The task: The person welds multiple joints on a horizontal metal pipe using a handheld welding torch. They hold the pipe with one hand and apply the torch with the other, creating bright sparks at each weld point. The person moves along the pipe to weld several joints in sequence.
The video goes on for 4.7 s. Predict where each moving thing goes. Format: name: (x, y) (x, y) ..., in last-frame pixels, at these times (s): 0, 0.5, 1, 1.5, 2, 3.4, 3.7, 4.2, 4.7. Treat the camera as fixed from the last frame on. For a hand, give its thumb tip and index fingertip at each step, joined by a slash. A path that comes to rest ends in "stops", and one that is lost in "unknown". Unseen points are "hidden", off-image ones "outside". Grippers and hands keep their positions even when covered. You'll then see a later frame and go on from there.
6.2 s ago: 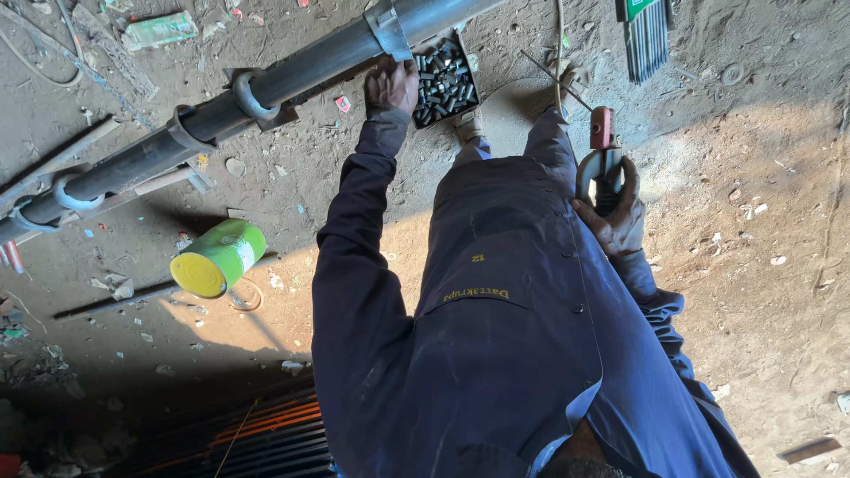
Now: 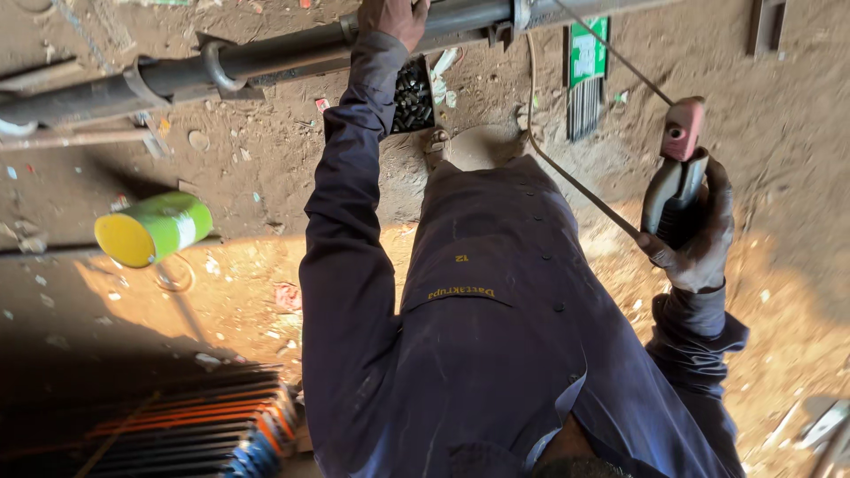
welding electrode holder with red head: (679, 170) (610, 118) (527, 124) (528, 102) (530, 96) (509, 100) (526, 99) (524, 98) (514, 99)
left hand: outside (325, 22)/(319, 20) (280, 67)/(254, 52) (286, 64)/(260, 51) (285, 63)/(261, 56) stops
right hand: (634, 236)/(701, 164) (591, 178)/(636, 93) (518, 174)/(533, 100) (523, 163)/(538, 77) (528, 157)/(544, 71) (514, 161)/(537, 113) (522, 159)/(537, 69) (521, 157)/(534, 70) (510, 158)/(521, 71)

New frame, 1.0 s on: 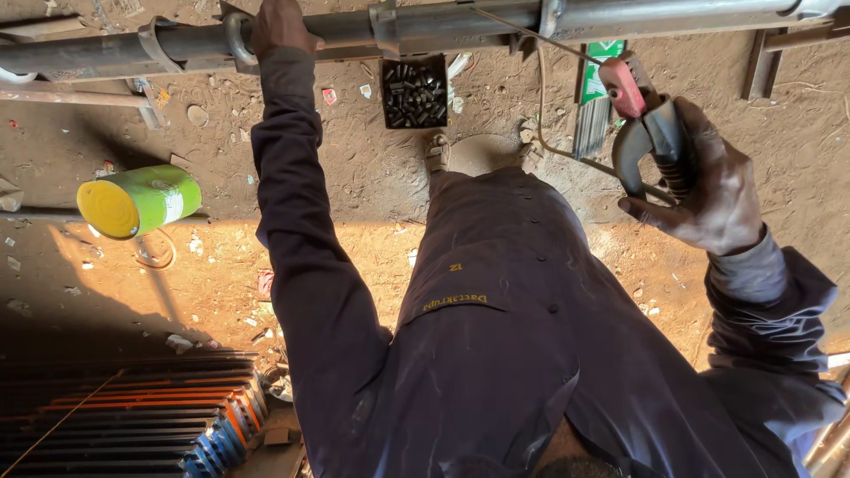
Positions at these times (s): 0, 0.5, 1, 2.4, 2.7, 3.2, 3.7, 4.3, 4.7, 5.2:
welding electrode holder with red head: (651, 130) (657, 104) (656, 98) (658, 96) (651, 101) (646, 100) (635, 99) stops
right hand: (618, 190)/(676, 100) (629, 177)/(687, 72) (632, 171)/(689, 68) (629, 173)/(734, 113) (622, 172)/(686, 64) (619, 170)/(676, 65) (608, 170)/(659, 64) (609, 169)/(661, 66) (606, 167)/(654, 62) (609, 165)/(663, 57)

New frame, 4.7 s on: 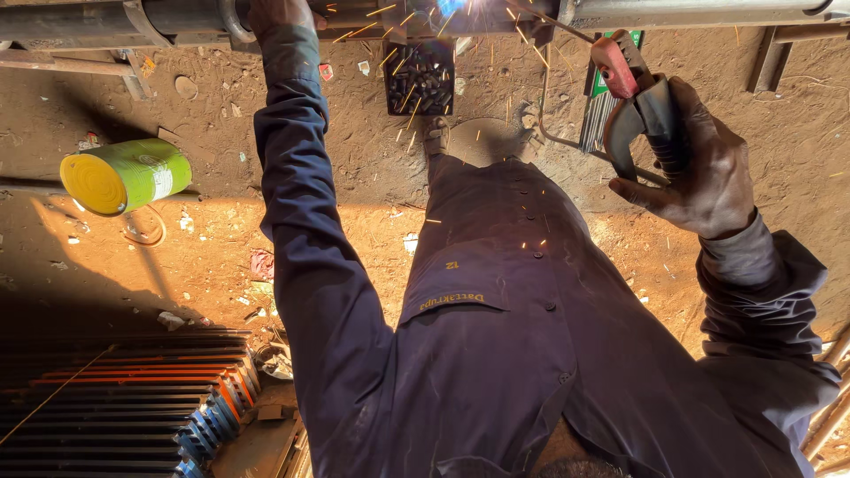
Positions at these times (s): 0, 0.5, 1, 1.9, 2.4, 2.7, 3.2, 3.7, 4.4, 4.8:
welding electrode holder with red head: (644, 109) (647, 105) (647, 103) (647, 104) (646, 101) (646, 100) (645, 100) (646, 101) (630, 122) (608, 138)
left hand: (324, 19)/(295, 5) (324, 16)/(294, 2) (324, 14)/outside (324, 16)/outside (321, 17)/outside (320, 18)/outside (318, 17)/outside (316, 19)/outside (332, 13)/outside (329, 20)/outside
right hand: (610, 177)/(668, 74) (614, 175)/(679, 71) (612, 176)/(680, 68) (612, 176)/(682, 69) (609, 171)/(678, 66) (607, 170)/(677, 65) (609, 172)/(677, 65) (608, 173)/(676, 70) (592, 185)/(664, 106) (563, 199)/(642, 128)

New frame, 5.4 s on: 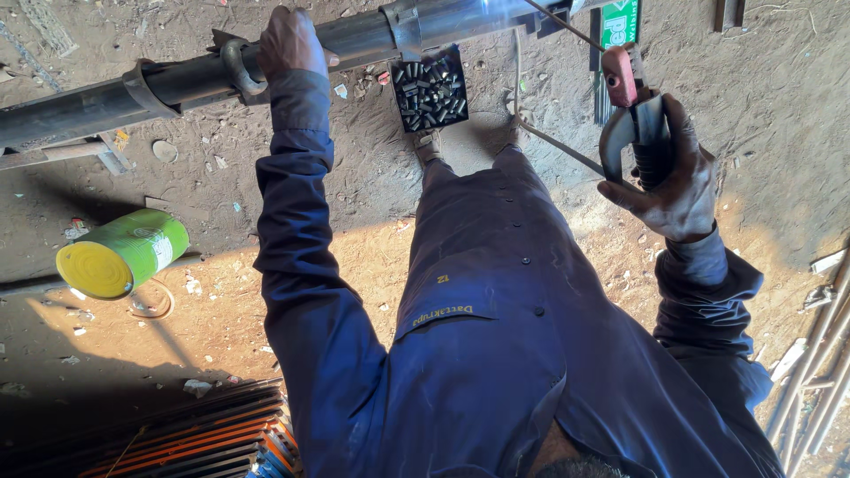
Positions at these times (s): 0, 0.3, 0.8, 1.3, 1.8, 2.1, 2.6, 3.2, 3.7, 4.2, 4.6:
welding electrode holder with red head: (636, 119) (640, 124) (656, 146) (646, 131) (543, 162) (474, 211) (423, 225) (392, 220) (374, 222) stops
left hand: (330, 52)/(306, 31) (303, 22)/(297, 24) (398, 68)/outside (471, 50)/outside (299, 78)/(276, 25) (303, 94)/(289, 40) (309, 85)/(295, 11) (290, 84)/(277, 34) (278, 80)/(263, 29) stops
right hand: (603, 183)/(671, 99) (602, 190)/(675, 106) (612, 200)/(684, 144) (617, 183)/(666, 129) (519, 210)/(557, 150) (450, 259)/(491, 207) (398, 264)/(441, 217) (365, 261)/(414, 214) (350, 263)/(398, 213) stops

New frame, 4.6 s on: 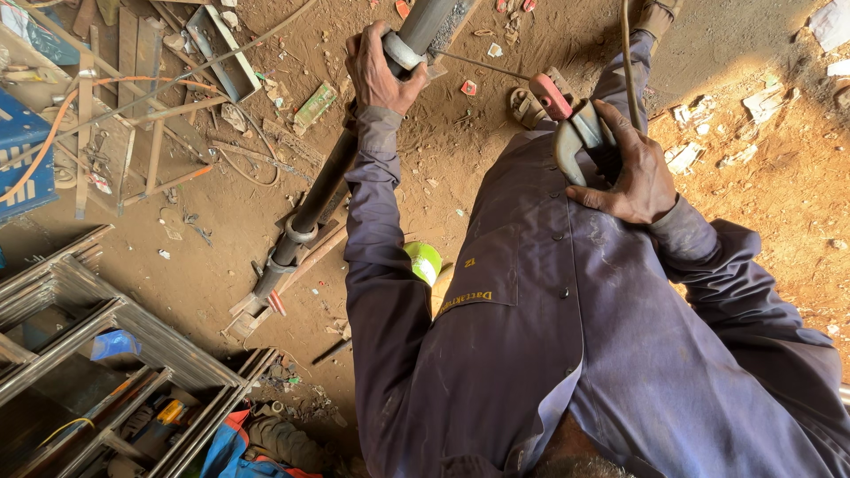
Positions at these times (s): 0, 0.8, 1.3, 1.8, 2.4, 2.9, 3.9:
welding electrode holder with red head: (578, 130) (578, 130) (577, 131) (575, 127) (588, 121) (594, 118) (583, 118)
left hand: (421, 63)/(385, 21) (424, 59)/(385, 17) (423, 62)/(387, 16) (419, 60)/(385, 16) (425, 60)/(392, 15) (433, 47)/(399, 3) (437, 50)/(399, 2)
right hand: (571, 194)/(602, 100) (571, 194)/(602, 99) (571, 195)/(599, 103) (567, 194)/(597, 101) (579, 181)/(614, 94) (584, 184)/(621, 92) (573, 184)/(607, 90)

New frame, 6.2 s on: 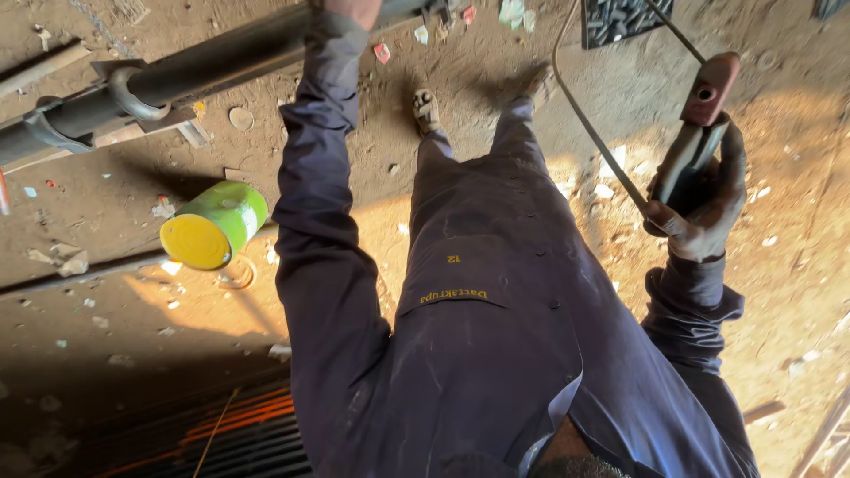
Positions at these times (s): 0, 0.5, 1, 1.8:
welding electrode holder with red head: (699, 137) (751, 35) outside outside
right hand: (648, 203)/(722, 128) (716, 145)/(778, 27) outside outside

